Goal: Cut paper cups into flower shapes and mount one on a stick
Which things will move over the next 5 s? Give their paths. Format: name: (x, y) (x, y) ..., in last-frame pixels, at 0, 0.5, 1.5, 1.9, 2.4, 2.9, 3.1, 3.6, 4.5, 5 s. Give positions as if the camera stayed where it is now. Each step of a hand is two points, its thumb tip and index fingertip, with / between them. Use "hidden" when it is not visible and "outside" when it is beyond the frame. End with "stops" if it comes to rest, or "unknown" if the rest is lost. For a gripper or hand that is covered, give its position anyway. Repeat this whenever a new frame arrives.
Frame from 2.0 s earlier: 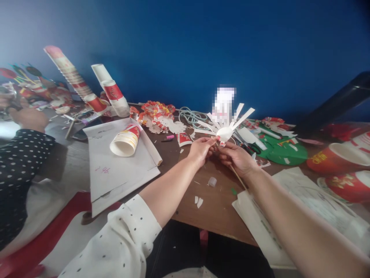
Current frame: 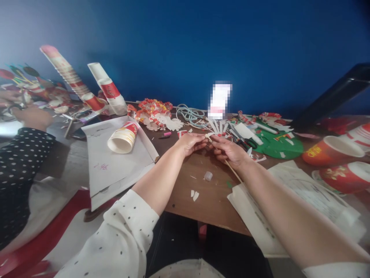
thin wooden stick: (228, 164) (228, 164) (224, 165) (223, 164) (223, 167) (226, 174) (230, 177) (227, 175) (224, 172) (224, 172)

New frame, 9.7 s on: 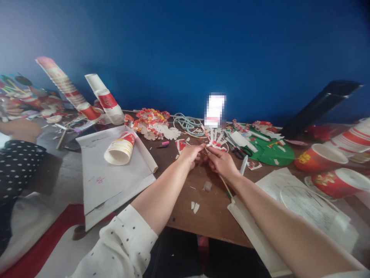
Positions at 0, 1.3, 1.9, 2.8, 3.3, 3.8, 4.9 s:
thin wooden stick: (221, 178) (220, 177) (224, 176) (222, 176) (222, 176) (223, 175) (227, 173)
right hand: (207, 154)/(202, 149) (205, 154)/(201, 150) (207, 153)/(208, 158) (207, 153)/(207, 155) stops

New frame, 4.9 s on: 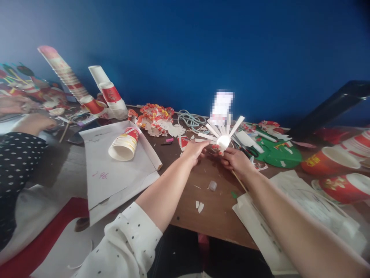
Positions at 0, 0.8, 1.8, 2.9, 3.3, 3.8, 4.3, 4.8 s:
white and red paper cup flower: (223, 140) (221, 136) (224, 141) (227, 139) (228, 139) (230, 140) stops
left hand: (212, 140)/(209, 143) (206, 143)/(204, 144) (210, 147)/(213, 147) (215, 144)/(212, 144) stops
right hand: (218, 154)/(215, 153) (222, 153)/(220, 149) (215, 155)/(210, 147) (216, 153)/(212, 143) (215, 152)/(211, 143) (216, 150)/(212, 142) (216, 150)/(211, 143) (215, 152)/(210, 144)

